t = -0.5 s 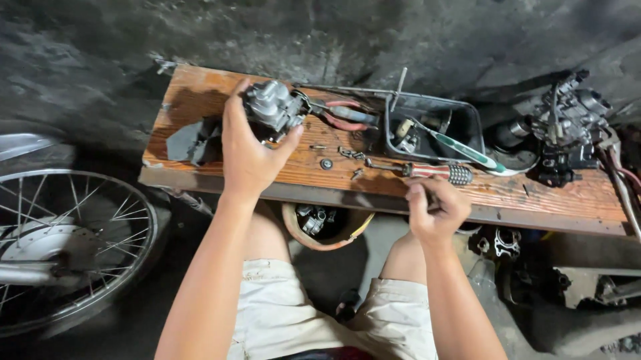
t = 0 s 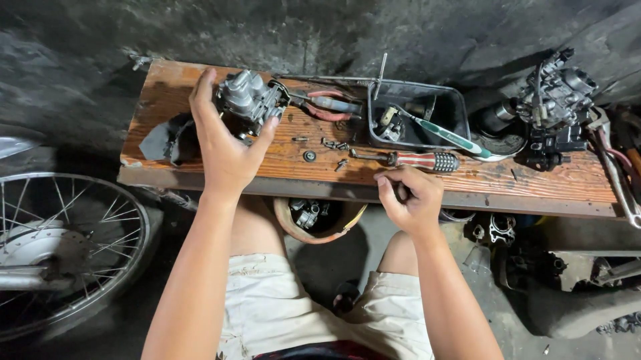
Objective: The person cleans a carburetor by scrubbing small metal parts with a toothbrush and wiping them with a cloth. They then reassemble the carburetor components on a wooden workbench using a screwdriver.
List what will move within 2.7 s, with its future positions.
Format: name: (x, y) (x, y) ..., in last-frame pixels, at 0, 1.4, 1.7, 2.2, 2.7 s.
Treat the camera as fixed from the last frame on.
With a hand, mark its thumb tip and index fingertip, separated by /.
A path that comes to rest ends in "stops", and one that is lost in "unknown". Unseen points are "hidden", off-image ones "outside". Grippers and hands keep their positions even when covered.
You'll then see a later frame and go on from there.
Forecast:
small metal screw: (327, 142) (327, 142) (332, 146) (327, 133) (237, 124)
left hand: (276, 117)/(214, 70) (325, 148)/(325, 149) (325, 147)/(322, 148) (322, 137)/(323, 136) (235, 133)/(231, 119)

